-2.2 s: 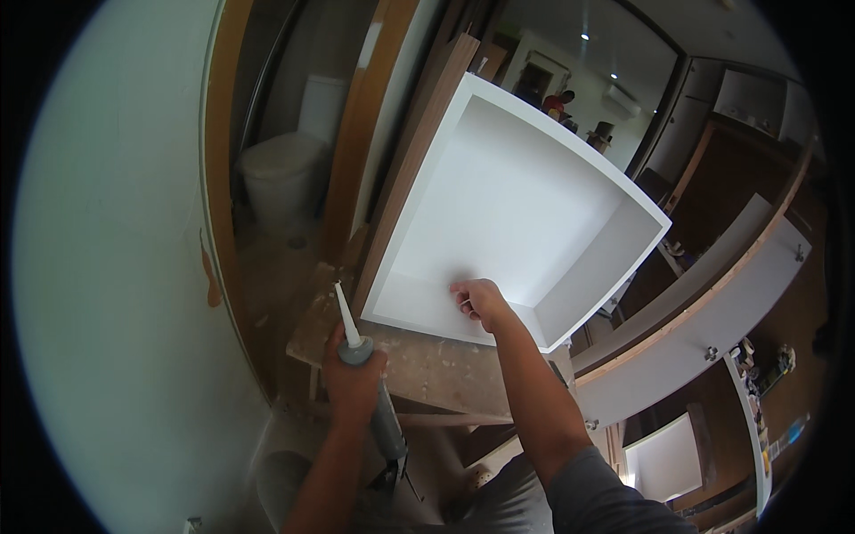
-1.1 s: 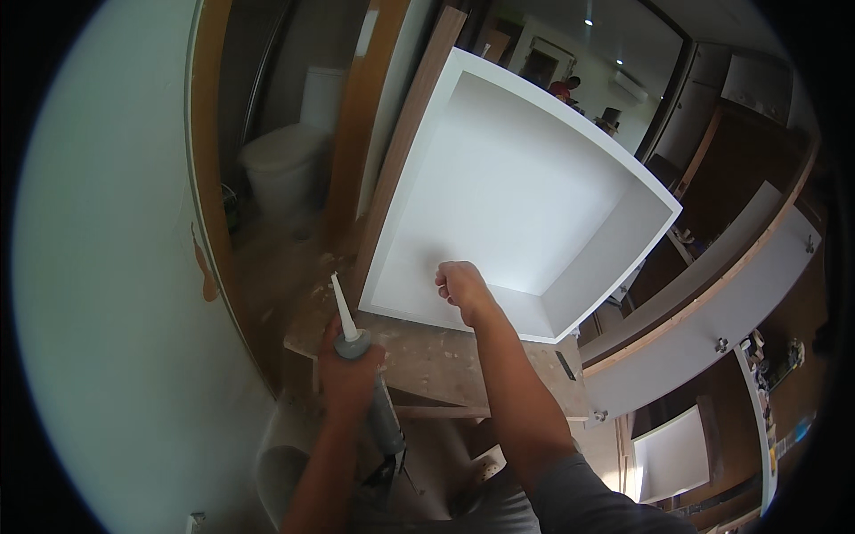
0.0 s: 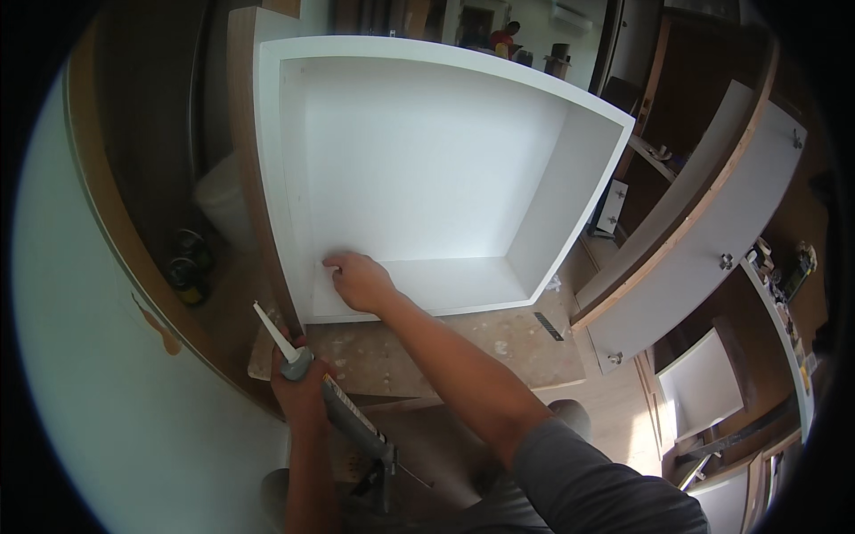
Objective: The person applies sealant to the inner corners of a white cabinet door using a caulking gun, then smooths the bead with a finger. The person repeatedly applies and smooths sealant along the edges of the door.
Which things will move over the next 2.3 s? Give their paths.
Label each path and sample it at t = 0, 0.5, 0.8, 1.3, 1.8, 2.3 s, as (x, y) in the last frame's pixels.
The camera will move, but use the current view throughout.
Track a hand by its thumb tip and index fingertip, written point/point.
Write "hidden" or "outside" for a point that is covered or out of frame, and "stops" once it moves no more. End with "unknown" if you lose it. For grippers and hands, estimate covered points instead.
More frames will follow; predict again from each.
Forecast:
grey caulking gun with sealant tube: (342, 413) (335, 413) (337, 412) (332, 412) (329, 410) (380, 438)
left hand: (324, 365)/(290, 331) (318, 367)/(286, 335) (316, 366)/(284, 333) (302, 363)/(264, 333) (296, 366)/(254, 336) (342, 412)/(285, 364)
right hand: (338, 274)/(328, 265) (326, 288)/(318, 277) (357, 320)/(336, 300) (550, 279)/(548, 271) (533, 286)/(540, 281) (549, 279)/(554, 283)

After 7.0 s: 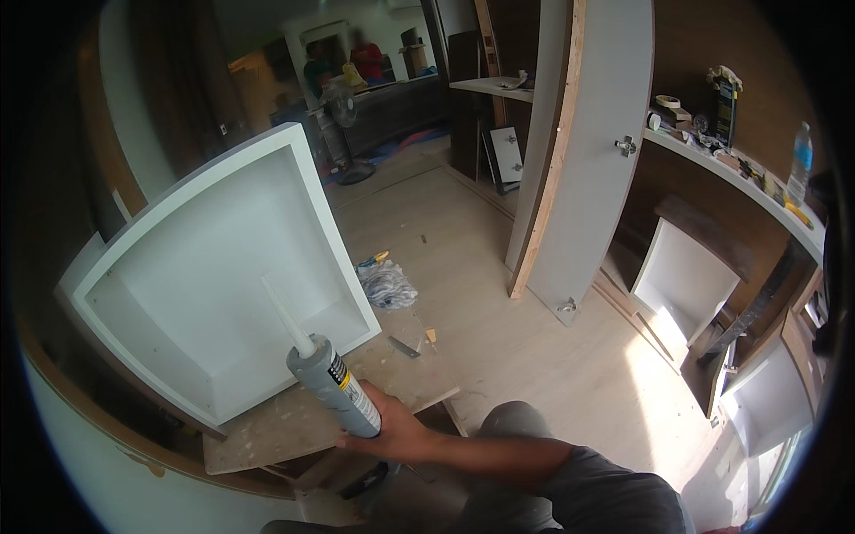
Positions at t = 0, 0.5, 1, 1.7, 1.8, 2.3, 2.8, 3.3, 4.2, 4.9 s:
grey caulking gun with sealant tube: (347, 402) (341, 400) (343, 399) (347, 399) (344, 397) (349, 398) (349, 393) (352, 392) (348, 431) (320, 413)
right hand: (337, 440)/(335, 396) (335, 440)/(332, 395) (337, 438)/(335, 395) (339, 442)/(337, 399) (338, 439)/(336, 396) (339, 440)/(339, 403) (339, 434)/(339, 392) (339, 431)/(341, 390) (353, 466)/(340, 416) (416, 500)/(415, 480)

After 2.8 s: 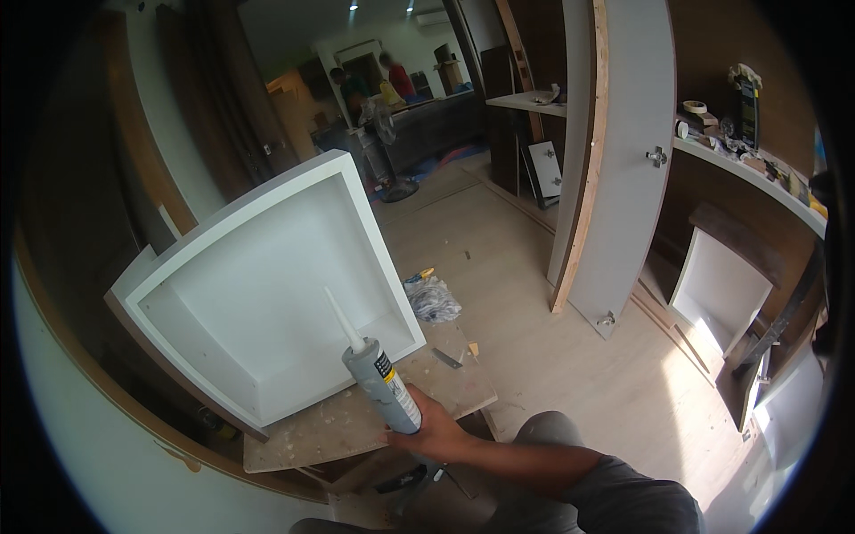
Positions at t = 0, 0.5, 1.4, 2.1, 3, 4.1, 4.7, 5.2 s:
grey caulking gun with sealant tube: (393, 399) (395, 398) (390, 431) (364, 416) (320, 458) (343, 457) (356, 450) (313, 461)
right hand: (381, 436)/(383, 398) (381, 434)/(385, 397) (391, 466)/(383, 419) (448, 504)/(449, 485) (439, 530)/(414, 521) (421, 507)/(427, 524) (430, 508)/(435, 526) (402, 508)/(411, 529)

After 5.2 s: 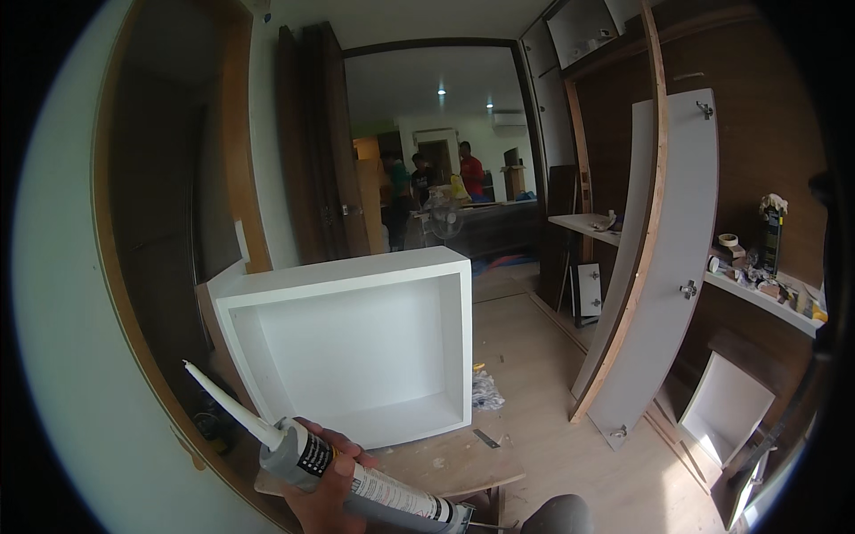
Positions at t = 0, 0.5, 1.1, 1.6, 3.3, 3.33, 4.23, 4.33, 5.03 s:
grey caulking gun with sealant tube: (381, 491) (411, 494) (409, 492) (397, 491) (303, 487) (301, 485) (307, 482) stops
left hand: (342, 453)/(312, 428) (386, 453)/(353, 435) (381, 448)/(354, 434) (366, 453)/(345, 439) (294, 464)/(285, 437) (289, 462)/(277, 433) (291, 452)/(264, 433) stops
right hand: outside outside outside outside (281, 354)/(275, 335) (281, 348)/(275, 328) (272, 314)/(271, 303) (274, 314)/(272, 302) (285, 344)/(268, 307)

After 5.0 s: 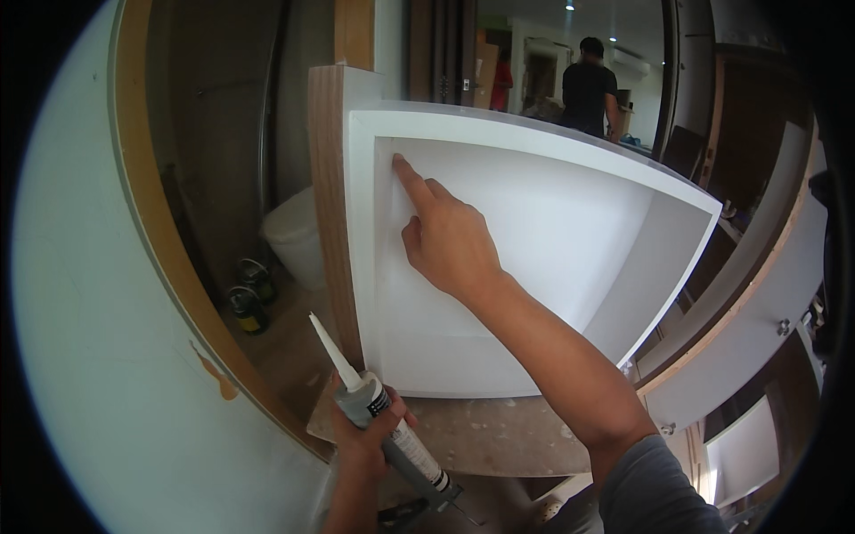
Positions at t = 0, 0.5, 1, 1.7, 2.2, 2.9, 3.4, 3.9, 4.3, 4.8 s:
grey caulking gun with sealant tube: (406, 451) (407, 453) (407, 451) (403, 453) (402, 450) (498, 499) (612, 480) (644, 489) outside outside
left hand: (396, 409)/(342, 357) (401, 407)/(363, 367) (404, 408)/(347, 360) (402, 414)/(342, 364) (394, 407)/(343, 361) (500, 465)/(415, 363) (640, 466)/(566, 363) (672, 442)/(648, 328) (650, 496)/(647, 446) (634, 508)/(633, 461)
right hand: (421, 227)/(407, 162) (423, 264)/(405, 203) (433, 195)/(423, 142) (425, 253)/(407, 175) (444, 305)/(416, 235) (614, 369)/(615, 357) (615, 373)/(621, 372) (685, 526)/(681, 516) (735, 438)/(751, 417) (712, 448)/(718, 444)

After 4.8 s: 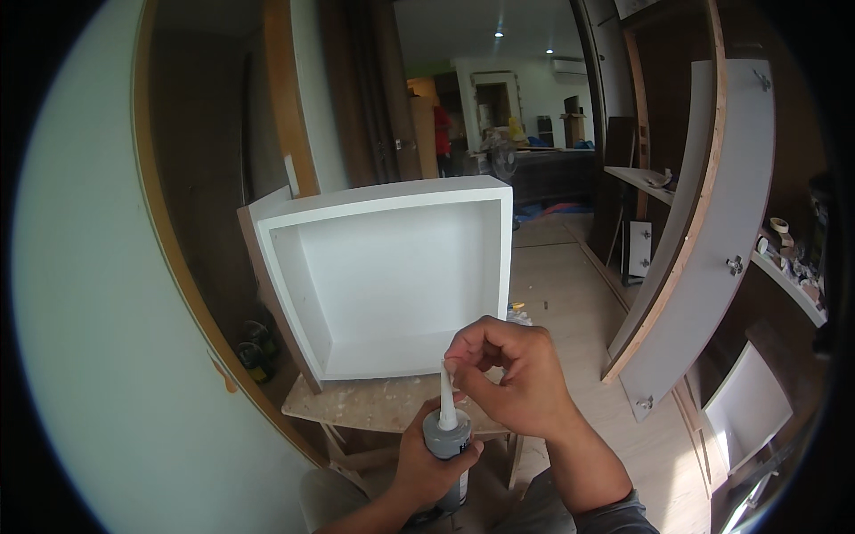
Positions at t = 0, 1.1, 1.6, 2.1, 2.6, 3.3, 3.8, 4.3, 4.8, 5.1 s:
grey caulking gun with sealant tube: (452, 475) (439, 479) (427, 472) (399, 454) (338, 416) (417, 440) (408, 436) (405, 439) (400, 438) (378, 449)
left hand: (480, 445)/(461, 398) (463, 453)/(445, 409) (446, 452)/(427, 402) (395, 427)/(370, 367) (276, 378)/(264, 325) (350, 407)/(336, 364) (350, 408)/(328, 371) (350, 412)/(328, 378) (355, 410)/(325, 383) (379, 431)/(360, 392)
right hand: (455, 364)/(454, 359) (472, 350)/(475, 356) (574, 385)/(585, 346) (567, 415)/(579, 382) (468, 510)/(457, 516) (466, 504)/(464, 517) (468, 492)/(465, 510) (466, 490)/(462, 510) (444, 489)/(437, 501) (410, 466)/(407, 448)

